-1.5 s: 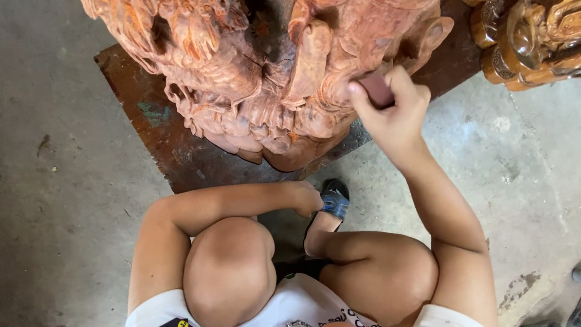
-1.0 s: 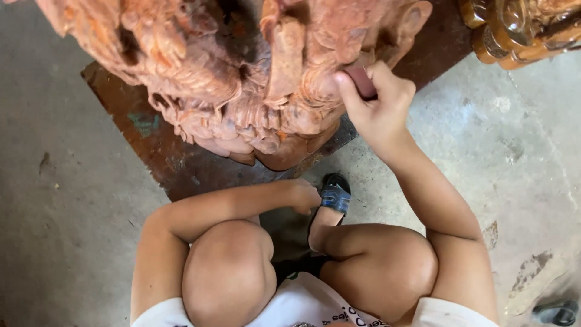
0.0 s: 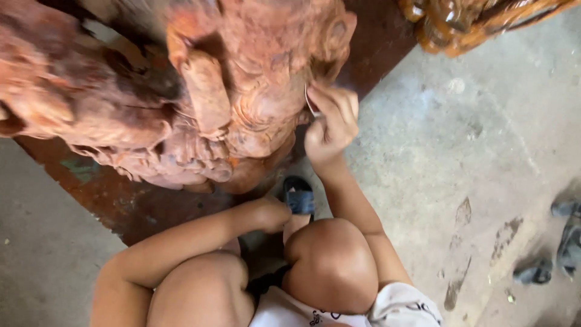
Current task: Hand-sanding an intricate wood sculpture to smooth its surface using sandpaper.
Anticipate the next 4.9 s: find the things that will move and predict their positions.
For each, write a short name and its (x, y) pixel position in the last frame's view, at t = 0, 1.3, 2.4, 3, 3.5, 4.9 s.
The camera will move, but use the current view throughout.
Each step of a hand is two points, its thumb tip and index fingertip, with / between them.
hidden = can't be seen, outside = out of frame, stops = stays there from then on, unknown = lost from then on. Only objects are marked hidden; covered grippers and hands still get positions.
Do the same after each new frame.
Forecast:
folded maroon sandpaper: (311, 102) (308, 98) (311, 93) (311, 119) (314, 116) (308, 116)
right hand: (327, 105)/(306, 89) (318, 97)/(299, 90) (322, 79)/(315, 67) (317, 111)/(320, 103) (316, 105)/(307, 114) (314, 113)/(316, 102)

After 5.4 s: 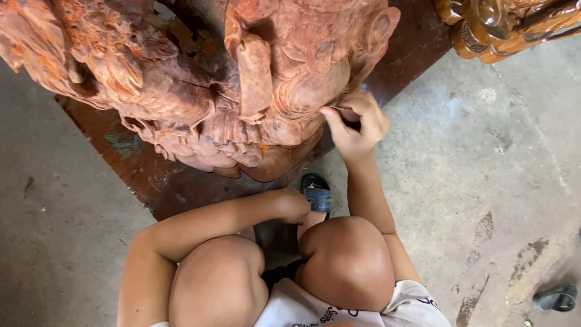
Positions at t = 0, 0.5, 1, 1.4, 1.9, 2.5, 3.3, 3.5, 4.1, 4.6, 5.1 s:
folded maroon sandpaper: (346, 114) (333, 115) (321, 120) (323, 120) (329, 118) (325, 113) (336, 114) (331, 110) (338, 116) (334, 115) (333, 114)
right hand: (319, 105)/(339, 109) (316, 108)/(325, 110) (305, 107)/(313, 112) (305, 105)/(314, 111) (314, 105)/(323, 108) (307, 98)/(318, 104) (314, 104)/(325, 104) (311, 100)/(324, 102) (316, 104)/(327, 108) (313, 105)/(324, 109) (310, 106)/(323, 108)

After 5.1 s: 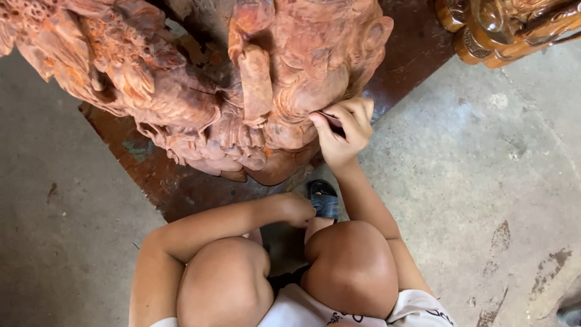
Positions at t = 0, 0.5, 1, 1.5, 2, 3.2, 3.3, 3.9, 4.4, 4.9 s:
folded maroon sandpaper: (331, 119) (335, 119) (337, 116) (333, 110) (333, 105) (348, 115) (348, 106) (344, 98) (350, 96) (353, 95)
right hand: (309, 112)/(322, 114) (313, 106)/(323, 113) (313, 104)/(326, 110) (313, 103)/(322, 105) (317, 94)/(325, 97) (333, 100)/(335, 108) (329, 92)/(334, 100) (326, 83)/(331, 91) (333, 83)/(336, 89) (338, 81)/(338, 88)

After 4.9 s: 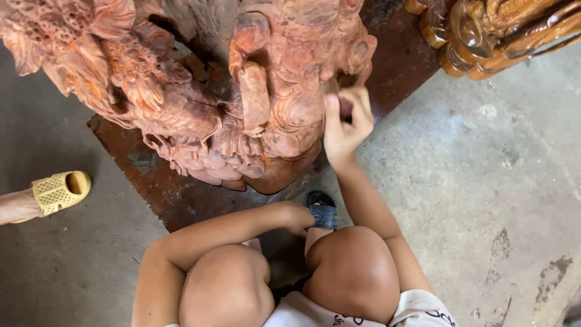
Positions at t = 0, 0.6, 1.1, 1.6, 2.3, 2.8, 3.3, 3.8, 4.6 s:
folded maroon sandpaper: (344, 107) (339, 121) (348, 114) (341, 111) (341, 95) (344, 99) (345, 100) (349, 108) (356, 98)
right hand: (329, 94)/(330, 101) (333, 100)/(330, 109) (339, 95)/(337, 101) (333, 105)/(333, 95) (345, 83)/(338, 81) (347, 87)/(338, 86) (348, 90)/(340, 91) (349, 94)/(339, 99) (352, 87)/(341, 92)

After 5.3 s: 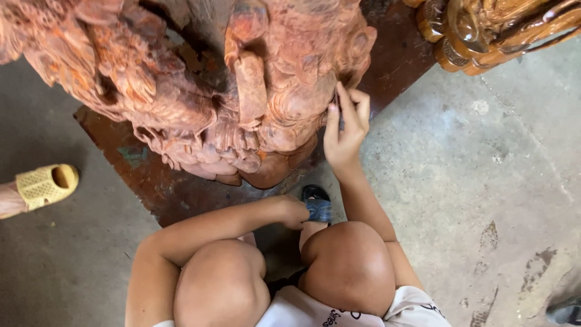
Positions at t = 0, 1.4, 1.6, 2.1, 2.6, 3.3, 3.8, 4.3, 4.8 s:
folded maroon sandpaper: (337, 98) (331, 98) (329, 83) (329, 85) (329, 84) (329, 97) (326, 97) (317, 107) (316, 98)
right hand: (338, 100)/(337, 81) (339, 101)/(330, 84) (335, 88)/(326, 73) (336, 89)/(326, 75) (335, 88)/(325, 74) (334, 100)/(326, 84) (335, 97)/(324, 84) (331, 115)/(311, 100) (332, 107)/(312, 89)

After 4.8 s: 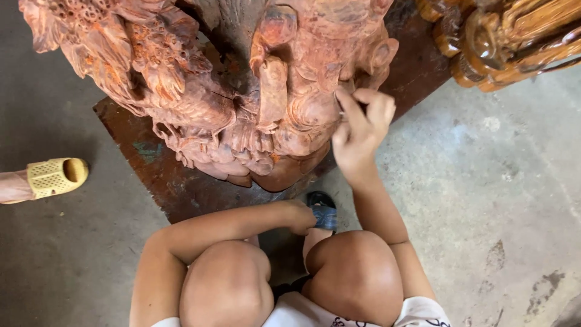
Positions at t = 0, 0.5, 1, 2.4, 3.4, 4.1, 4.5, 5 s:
folded maroon sandpaper: (340, 104) (340, 107) (342, 104) (337, 110) (352, 100) (344, 104) (362, 105) (363, 99)
right hand: (354, 113)/(337, 94) (356, 113)/(338, 95) (358, 112)/(340, 94) (351, 117)/(336, 97) (366, 105)/(345, 88) (359, 107)/(339, 89) (365, 98)/(355, 87) (367, 94)/(355, 90)

